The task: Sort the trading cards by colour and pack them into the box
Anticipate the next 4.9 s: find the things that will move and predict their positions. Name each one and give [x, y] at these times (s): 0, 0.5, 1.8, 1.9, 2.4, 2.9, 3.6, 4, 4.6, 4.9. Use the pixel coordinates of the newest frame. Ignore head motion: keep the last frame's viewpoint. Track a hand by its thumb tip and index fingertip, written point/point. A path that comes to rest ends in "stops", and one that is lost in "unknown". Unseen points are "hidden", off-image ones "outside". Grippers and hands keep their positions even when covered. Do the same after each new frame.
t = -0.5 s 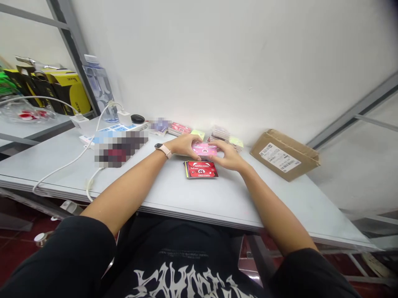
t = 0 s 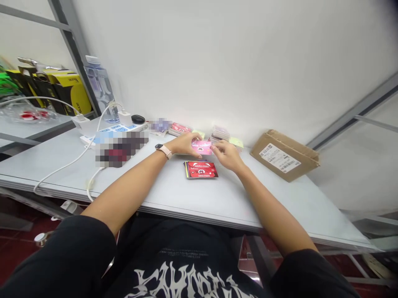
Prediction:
stack of cards in a clear sleeve: [198, 148] [198, 149] [194, 141] [194, 142] [194, 144] [197, 146] [199, 144] [197, 142] [194, 139] [193, 140]
pink card: [202, 148] [199, 149] [194, 141] [194, 142] [194, 144] hidden hidden hidden hidden hidden
red card: [202, 170] [202, 170] [210, 142] [215, 135] [215, 145] [208, 146] [201, 144] [197, 142] [193, 139] [193, 140]
purple card: hidden hidden [201, 170] [201, 170] [201, 170] [201, 170] [201, 170] [201, 170] [201, 169] [214, 135]
left hand: [201, 158]/[202, 141] [200, 158]/[204, 144] [199, 152]/[199, 138] [200, 152]/[199, 137] [198, 153]/[199, 136] [201, 158]/[203, 141] [203, 156]/[205, 139] [202, 154]/[203, 136] [199, 150]/[198, 133] [199, 150]/[198, 134]
right hand: [211, 146]/[210, 152] [205, 154]/[198, 153] [216, 155]/[215, 143] [219, 148]/[221, 135] [220, 152]/[218, 139] [214, 151]/[213, 138] [207, 150]/[206, 147] [208, 152]/[211, 151] [211, 180]/[205, 162] [215, 151]/[220, 134]

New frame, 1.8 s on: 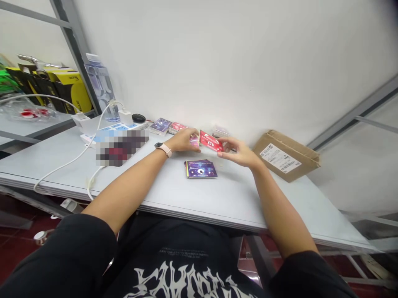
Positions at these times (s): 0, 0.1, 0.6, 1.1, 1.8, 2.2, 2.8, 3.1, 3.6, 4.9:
stack of cards in a clear sleeve: [195, 141] [195, 142] [194, 144] [197, 146] [200, 144] [197, 141] [194, 139] [194, 140] [195, 143] [198, 149]
red card: [211, 142] [216, 135] [216, 145] [209, 146] [202, 144] [197, 141] [194, 139] [194, 140] [195, 143] hidden
purple card: [201, 170] [201, 170] [201, 170] [201, 170] [201, 170] [201, 170] [201, 169] [215, 135] [215, 145] [201, 150]
left hand: [200, 152]/[199, 137] [200, 152]/[199, 137] [199, 152]/[199, 136] [202, 158]/[204, 141] [204, 156]/[206, 138] [203, 154]/[203, 136] [200, 150]/[198, 133] [199, 150]/[199, 134] [198, 153]/[200, 137] [198, 159]/[203, 144]
right hand: [217, 155]/[215, 142] [219, 148]/[221, 135] [220, 152]/[219, 138] [214, 151]/[213, 137] [208, 150]/[206, 147] [209, 151]/[211, 151] [211, 179]/[205, 162] [216, 150]/[221, 134] [219, 154]/[217, 138] [203, 157]/[203, 144]

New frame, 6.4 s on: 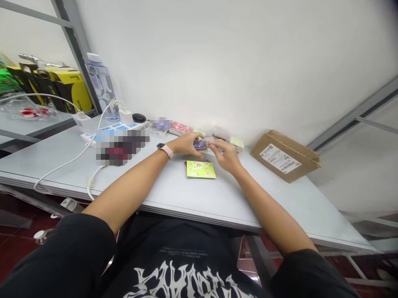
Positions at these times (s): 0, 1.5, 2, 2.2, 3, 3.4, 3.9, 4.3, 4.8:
lime green card: [201, 170] [201, 170] [202, 165] [211, 140] [218, 145] [208, 147] [205, 144] [201, 145] [198, 141]
left hand: [204, 159]/[205, 141] [201, 153]/[198, 137] [200, 152]/[197, 137] [199, 152]/[198, 137] [197, 155]/[199, 138] [198, 158]/[203, 141] [200, 156]/[202, 139] [200, 157]/[204, 141] [199, 152]/[199, 135]
right hand: [210, 146]/[205, 147] [210, 162]/[212, 158] [210, 176]/[206, 159] [215, 153]/[217, 139] [222, 154]/[221, 139] [215, 153]/[214, 138] [216, 144]/[215, 146] [214, 147]/[206, 148] [212, 149]/[214, 149]

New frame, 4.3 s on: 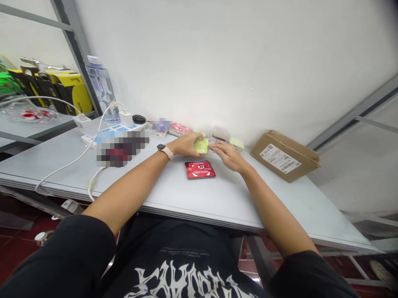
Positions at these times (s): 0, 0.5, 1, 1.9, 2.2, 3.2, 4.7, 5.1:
red card: [200, 170] [200, 170] [201, 169] [219, 142] [218, 145] [204, 143] [196, 141] [197, 142]
purple card: hidden hidden hidden [200, 170] [200, 170] [200, 170] [204, 161] [224, 139]
left hand: [200, 157]/[204, 141] [199, 152]/[199, 136] [198, 151]/[198, 135] [196, 152]/[198, 136] [197, 154]/[200, 137] [199, 155]/[203, 139] [197, 152]/[198, 138] [197, 153]/[198, 138]
right hand: [214, 148]/[206, 148] [212, 150]/[214, 150] [209, 178]/[205, 162] [221, 151]/[225, 135] [221, 152]/[223, 135] [212, 148]/[213, 144] [212, 170]/[209, 155] [226, 149]/[230, 132]

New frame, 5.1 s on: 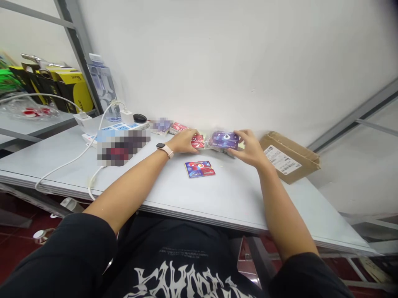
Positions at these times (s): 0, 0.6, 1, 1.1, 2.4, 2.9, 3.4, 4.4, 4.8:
purple card: [225, 140] [217, 144] [206, 143] [205, 143] [198, 141] stops
blue and red card: [200, 169] [200, 169] [200, 169] [200, 169] [200, 169] [201, 169] [227, 132] [219, 143] [221, 141]
right hand: [227, 149]/[230, 133] [222, 152]/[222, 135] [214, 148]/[214, 141] [214, 148]/[214, 142] [211, 169]/[208, 160] [211, 178]/[208, 163] [228, 143]/[236, 128] [225, 150]/[226, 138] [227, 147]/[227, 134]

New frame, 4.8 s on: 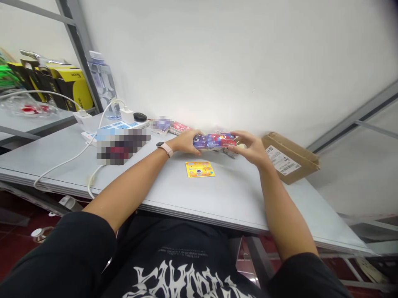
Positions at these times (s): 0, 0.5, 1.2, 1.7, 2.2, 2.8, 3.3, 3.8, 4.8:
blue and red card: [221, 141] [207, 143] [203, 142] [201, 141] [199, 139] [199, 139] [199, 137] [199, 140] [197, 144]
yellow card: [200, 170] [200, 170] [200, 170] [200, 170] [200, 170] [200, 168] [211, 151] [227, 138] [214, 144]
right hand: [227, 147]/[228, 134] [214, 151]/[214, 135] [215, 146]/[213, 142] [217, 144]/[218, 145] [209, 177]/[206, 162] [210, 175]/[207, 161] [221, 159]/[219, 149] [233, 145]/[236, 136] [223, 150]/[223, 140]

